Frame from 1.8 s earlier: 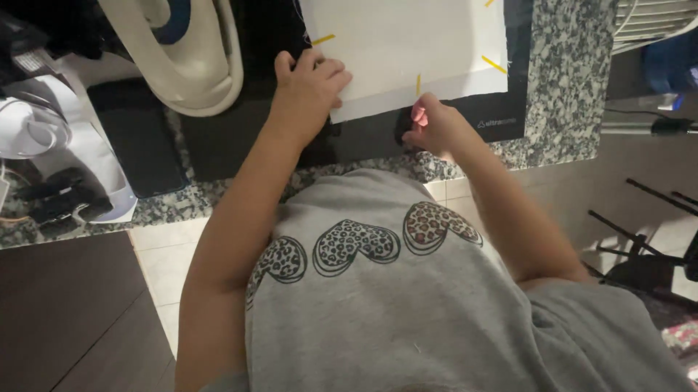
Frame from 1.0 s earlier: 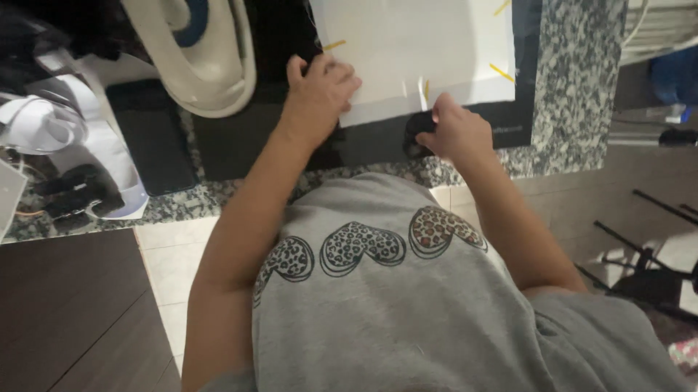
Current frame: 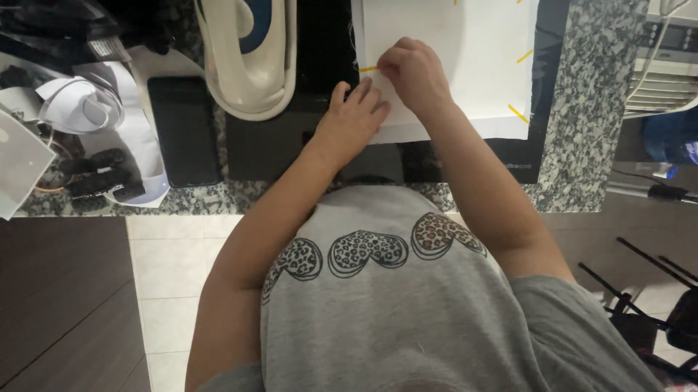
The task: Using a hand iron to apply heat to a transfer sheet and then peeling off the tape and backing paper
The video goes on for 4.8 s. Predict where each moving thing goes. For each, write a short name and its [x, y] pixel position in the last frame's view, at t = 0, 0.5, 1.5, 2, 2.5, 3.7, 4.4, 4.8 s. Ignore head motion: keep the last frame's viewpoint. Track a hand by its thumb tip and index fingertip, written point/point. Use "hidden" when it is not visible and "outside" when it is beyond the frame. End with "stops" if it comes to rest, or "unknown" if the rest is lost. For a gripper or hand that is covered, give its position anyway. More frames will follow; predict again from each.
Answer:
yellow tape strip: [369, 69] [369, 69] [369, 69] [369, 69] [369, 70] hidden [451, 154] [445, 160]
left hand: [376, 121]/[381, 106] [376, 120]/[382, 105] [374, 124]/[384, 107] [373, 127]/[384, 105] [375, 129]/[384, 106] [402, 131]/[386, 106] [449, 148]/[463, 137] [448, 161]/[445, 154]
right hand: [387, 66]/[381, 66] [387, 64]/[382, 67] [383, 58]/[386, 59] [389, 52]/[384, 52] [392, 64]/[399, 72] [446, 146]/[449, 144] [452, 164]/[453, 165] [451, 166]/[451, 166]

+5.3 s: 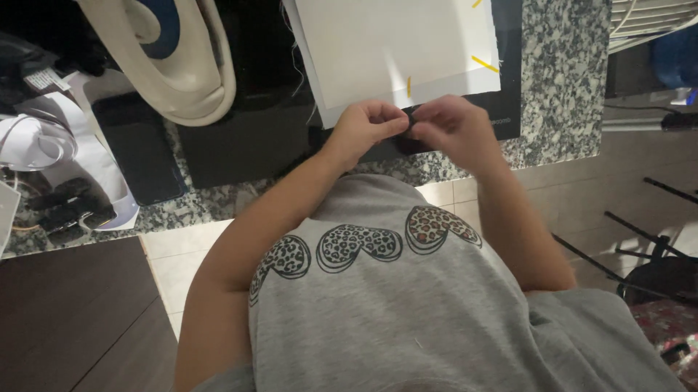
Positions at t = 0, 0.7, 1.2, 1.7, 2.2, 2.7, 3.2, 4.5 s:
white transfer backing sheet: [395, 38] [395, 38] [395, 38] [395, 38] [395, 38] [395, 38] [393, 16] [419, 8]
left hand: [412, 123]/[405, 120] [383, 99]/[381, 99] [327, 83]/[326, 71] [320, 40]/[314, 3] [319, 46]/[310, 8] [326, 51]/[305, 3] [300, 30]/[302, 3] [289, 45]/outside
right hand: [410, 126]/[416, 115] [431, 130]/[433, 133] [433, 132]/[455, 132] outside outside outside outside outside

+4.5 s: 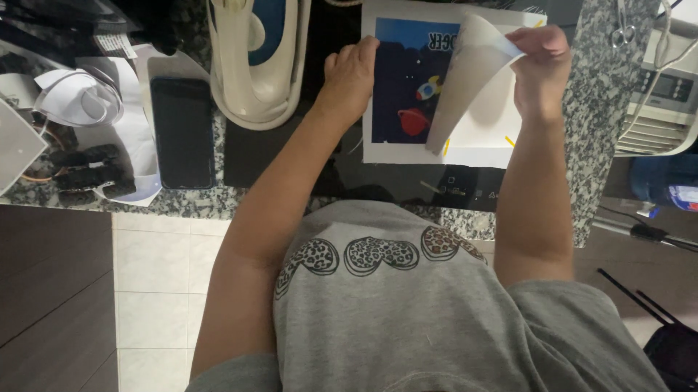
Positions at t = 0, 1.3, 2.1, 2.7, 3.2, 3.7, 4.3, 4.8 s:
white transfer backing sheet: [478, 85] [486, 84] [497, 80] [510, 75] [512, 73] [505, 73] [453, 80] [453, 80]
left hand: [356, 80]/[377, 44] [353, 78]/[377, 49] [354, 80]/[378, 49] [358, 72]/[376, 43] [358, 73]/[379, 44] [358, 71]/[377, 44] [360, 67]/[379, 50] [430, 106]/[443, 76]
right hand: [506, 61]/[522, 47] [506, 47]/[532, 40] [519, 42]/[538, 41] [528, 37]/[539, 32] [538, 75]/[553, 68] [514, 41]/[530, 29] [505, 46]/[523, 36] [497, 50]/[514, 38]

